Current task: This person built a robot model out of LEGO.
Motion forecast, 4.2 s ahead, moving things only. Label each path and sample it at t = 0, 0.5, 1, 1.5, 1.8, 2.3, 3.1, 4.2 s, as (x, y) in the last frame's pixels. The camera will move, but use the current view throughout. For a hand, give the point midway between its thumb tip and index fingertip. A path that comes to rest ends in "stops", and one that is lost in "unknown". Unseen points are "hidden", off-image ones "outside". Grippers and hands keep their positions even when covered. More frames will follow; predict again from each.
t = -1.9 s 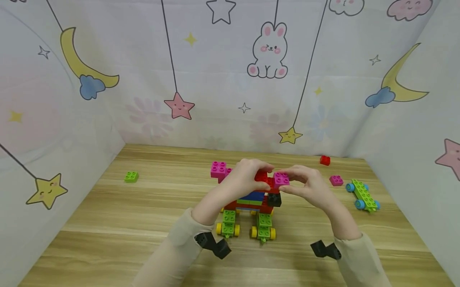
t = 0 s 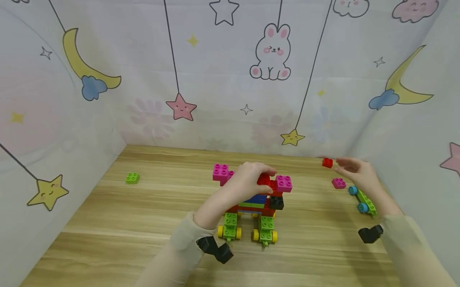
pink square LEGO brick: (339, 183) (339, 183) (339, 183) (338, 182) (336, 182) (332, 182) (333, 183) (322, 175)
right hand: (330, 163) (334, 171) (332, 179) (332, 180) (330, 180) (326, 180) (325, 182) (313, 173)

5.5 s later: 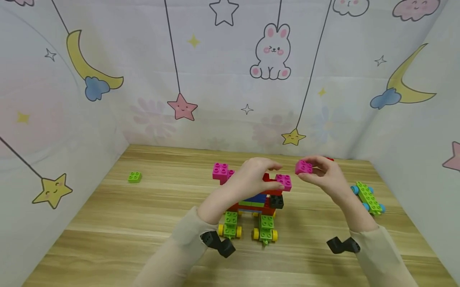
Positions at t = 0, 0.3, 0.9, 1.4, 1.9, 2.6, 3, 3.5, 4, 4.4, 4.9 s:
pink square LEGO brick: (304, 167) (302, 171) (298, 176) (295, 176) stops
right hand: (294, 167) (292, 171) (288, 175) (284, 175) stops

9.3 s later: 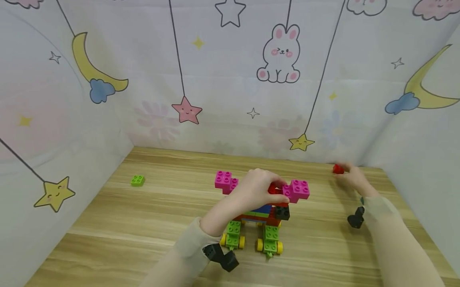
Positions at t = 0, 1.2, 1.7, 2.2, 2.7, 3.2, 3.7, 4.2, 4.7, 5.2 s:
red square LEGO brick: (339, 169) (337, 173) (337, 173) (336, 173) (336, 175) (335, 176) (333, 174) (327, 168) (316, 166) (298, 174)
left hand: (283, 192) (284, 192) (284, 192) (283, 192) (283, 192) (284, 192) (283, 192) (284, 192) (285, 187) (280, 173)
right hand: (330, 169) (330, 172) (331, 172) (327, 172) (327, 175) (326, 176) (323, 172) (316, 164) (305, 160) (287, 164)

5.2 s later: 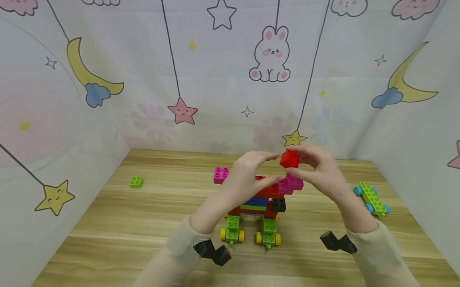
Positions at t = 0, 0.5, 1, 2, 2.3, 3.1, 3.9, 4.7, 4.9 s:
red square LEGO brick: (290, 160) (267, 166) (260, 171) (258, 175) stops
left hand: (275, 166) (259, 163) (252, 171) (250, 177) stops
right hand: (281, 158) (260, 164) (254, 170) (258, 175) stops

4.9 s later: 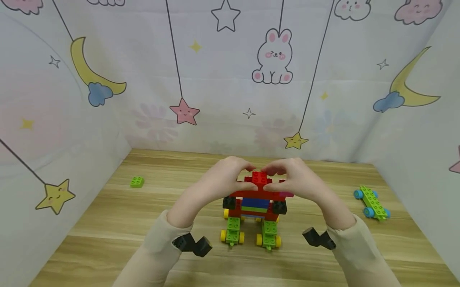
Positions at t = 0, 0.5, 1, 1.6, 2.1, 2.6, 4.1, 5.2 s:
lime green square LEGO brick: (137, 182) (137, 182) (137, 182) (137, 182) (137, 182) (137, 181) (149, 172) (220, 155)
left hand: (252, 178) (210, 154) (157, 157) (139, 168) (138, 176) (138, 178) (150, 172) (221, 157)
right hand: (258, 179) (258, 178) (259, 178) (259, 178) (259, 178) (259, 179) (259, 178) (257, 169)

